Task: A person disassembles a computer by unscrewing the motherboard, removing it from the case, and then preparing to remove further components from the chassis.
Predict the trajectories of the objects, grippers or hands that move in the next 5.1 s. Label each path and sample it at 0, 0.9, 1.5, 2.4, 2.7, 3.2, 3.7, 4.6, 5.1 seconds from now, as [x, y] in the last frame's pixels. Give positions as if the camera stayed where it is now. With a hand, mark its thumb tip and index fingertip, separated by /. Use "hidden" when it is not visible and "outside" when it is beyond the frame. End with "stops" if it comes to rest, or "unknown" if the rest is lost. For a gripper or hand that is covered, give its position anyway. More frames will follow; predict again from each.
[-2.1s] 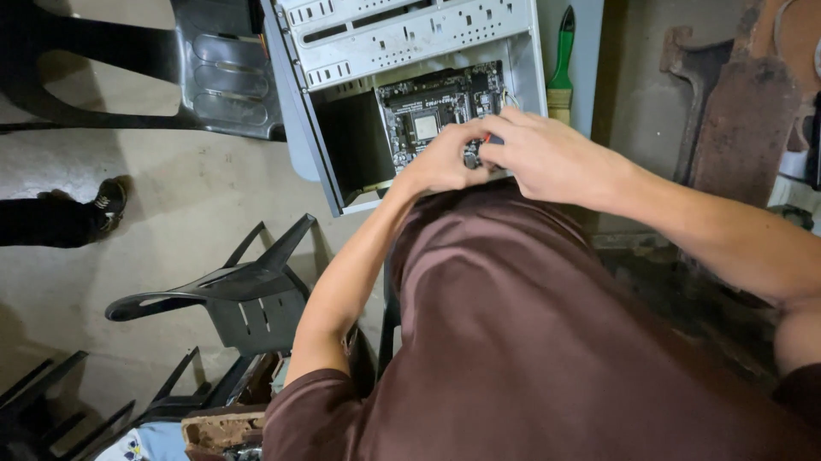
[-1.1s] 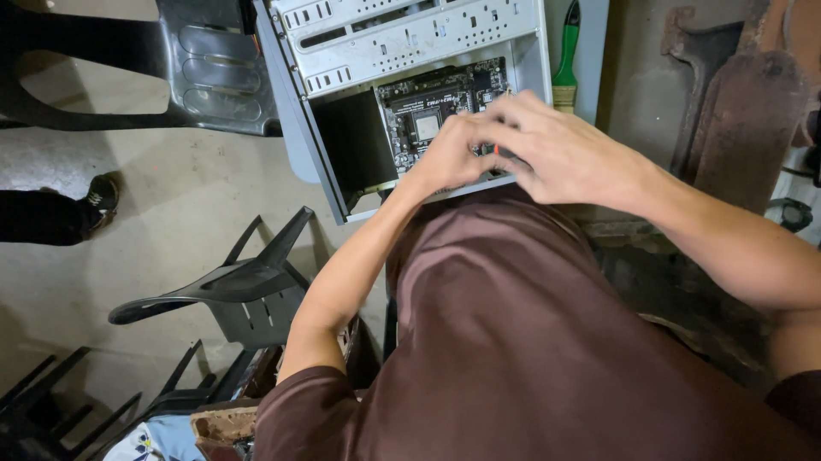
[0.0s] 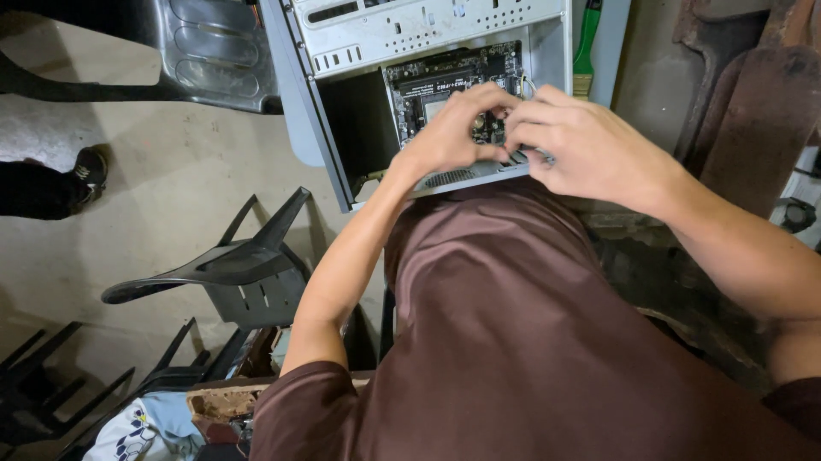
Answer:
orange and black screwdriver: hidden [791, 70] [585, 70] [567, 68] [567, 68] [567, 68] hidden hidden hidden
left hand: [514, 159]/[521, 115] [490, 146]/[489, 145] [497, 134]/[498, 134] [417, 107]/[399, 116] [419, 103]/[388, 107] [420, 102]/[392, 108] [422, 106]/[397, 112] [421, 107]/[391, 109] [422, 106]/[394, 102]
right hand: [530, 149]/[517, 151] outside [607, 89]/[610, 82] [486, 122]/[529, 93] [483, 111]/[525, 84] [490, 114]/[533, 83] [494, 133]/[506, 116] [499, 131]/[502, 124] [614, 47]/[607, 53]

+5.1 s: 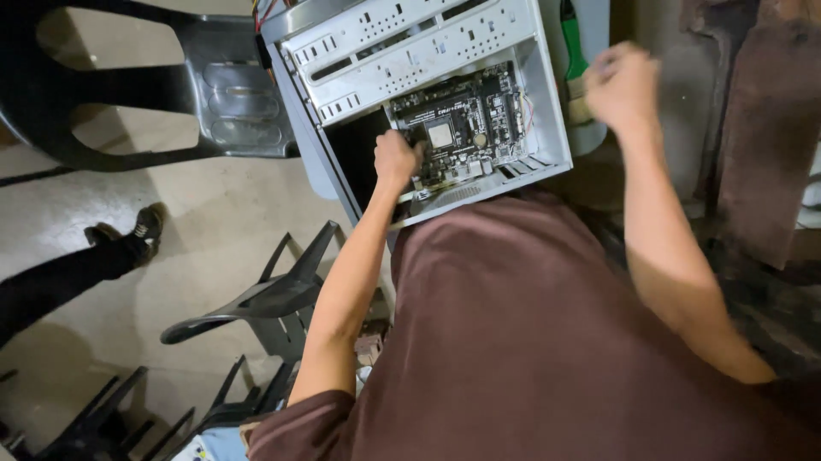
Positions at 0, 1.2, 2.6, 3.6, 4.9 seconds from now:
orange and black screwdriver: hidden [578, 92] [520, 75] [485, 88] [637, 180]
computer case: [417, 92] [417, 92] [394, 138] [392, 129] [457, 108]
black motherboard: [458, 128] [449, 143] [404, 172] hidden hidden
left hand: [424, 146]/[399, 145] [319, 189]/[323, 186] [303, 199]/[282, 204] [422, 158]/[325, 173] [396, 211]/[374, 176]
right hand: [590, 73]/[585, 78] [591, 112]/[580, 112] [507, 116]/[514, 99] [476, 111]/[483, 113] [625, 214]/[598, 193]

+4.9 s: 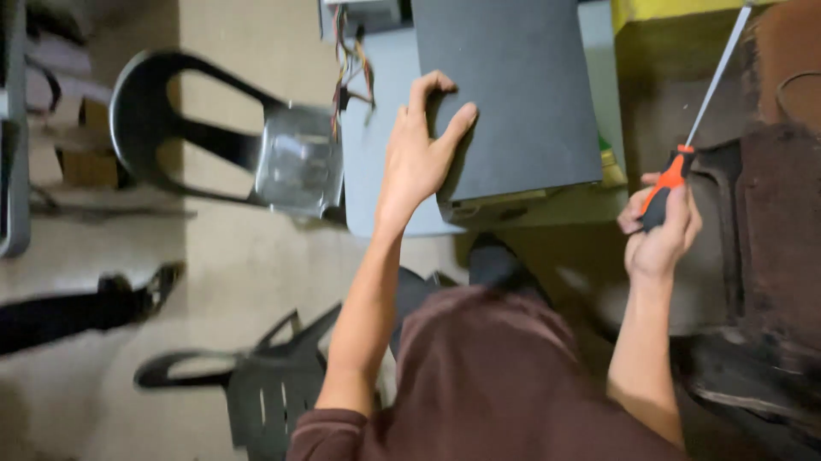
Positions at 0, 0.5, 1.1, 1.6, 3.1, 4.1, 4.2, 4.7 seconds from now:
orange and black screwdriver: [684, 156] [583, 288] [469, 323] [462, 323] [460, 328] [455, 340] [453, 333] [451, 340]
computer case: [511, 109] [504, 148] stops
left hand: [470, 112]/[452, 90] [423, 215]/[423, 184] [458, 273]/[468, 253] [448, 267]/[463, 249] [448, 271]/[467, 256] [448, 269]/[458, 258] stops
right hand: [676, 189]/[645, 183] [559, 310]/[552, 293] [477, 346]/[458, 316] [464, 351]/[454, 330] [461, 373]/[462, 313] [470, 402]/[444, 349] [456, 367]/[444, 351] [466, 389]/[441, 367]

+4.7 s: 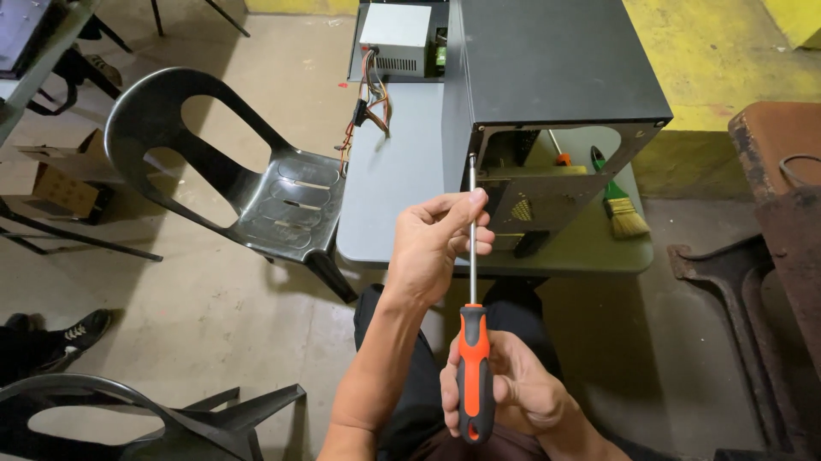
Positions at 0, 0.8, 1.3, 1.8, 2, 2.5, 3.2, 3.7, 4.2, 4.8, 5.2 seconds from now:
left hand: [480, 197]/[487, 204] [476, 200]/[493, 199] [482, 191]/[482, 194] [477, 189]/[483, 195] [475, 187]/[481, 188] [486, 185]/[491, 188] [488, 181]/[492, 190] [479, 182]/[491, 185] [479, 182]/[485, 188] [467, 165]/[477, 176] [471, 156]/[480, 169]
right hand: [498, 385]/[452, 364] [502, 379]/[443, 344] [517, 391]/[458, 344] [503, 380]/[476, 352] [503, 367]/[452, 337] [521, 376]/[480, 344] [515, 377]/[482, 336] [507, 369]/[463, 336] [500, 341]/[440, 317] [493, 352]/[458, 351] [501, 350]/[459, 327]

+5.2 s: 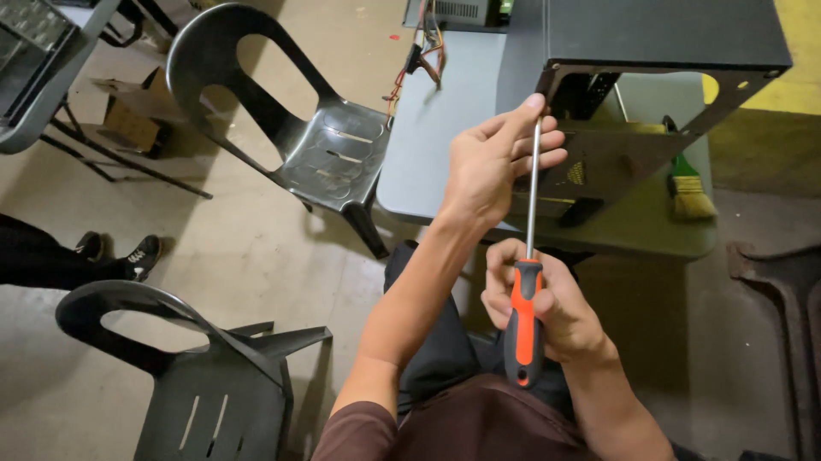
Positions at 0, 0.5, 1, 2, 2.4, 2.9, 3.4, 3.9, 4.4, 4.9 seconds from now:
left hand: [537, 98]/[542, 117] [540, 98]/[553, 115] [538, 100]/[557, 115] [532, 103]/[549, 118] [537, 99]/[550, 113] [538, 100]/[554, 111] [539, 95]/[548, 110] [533, 96]/[548, 110] [532, 97]/[549, 106] [518, 100]/[542, 107]
right hand: [544, 299]/[499, 278] [550, 268]/[509, 287] [556, 298]/[522, 268] [545, 285]/[499, 286] [533, 271]/[530, 283] [572, 279]/[505, 267] [560, 236]/[493, 239] [517, 259]/[503, 246] [494, 270]/[501, 251] [501, 305]/[518, 281]

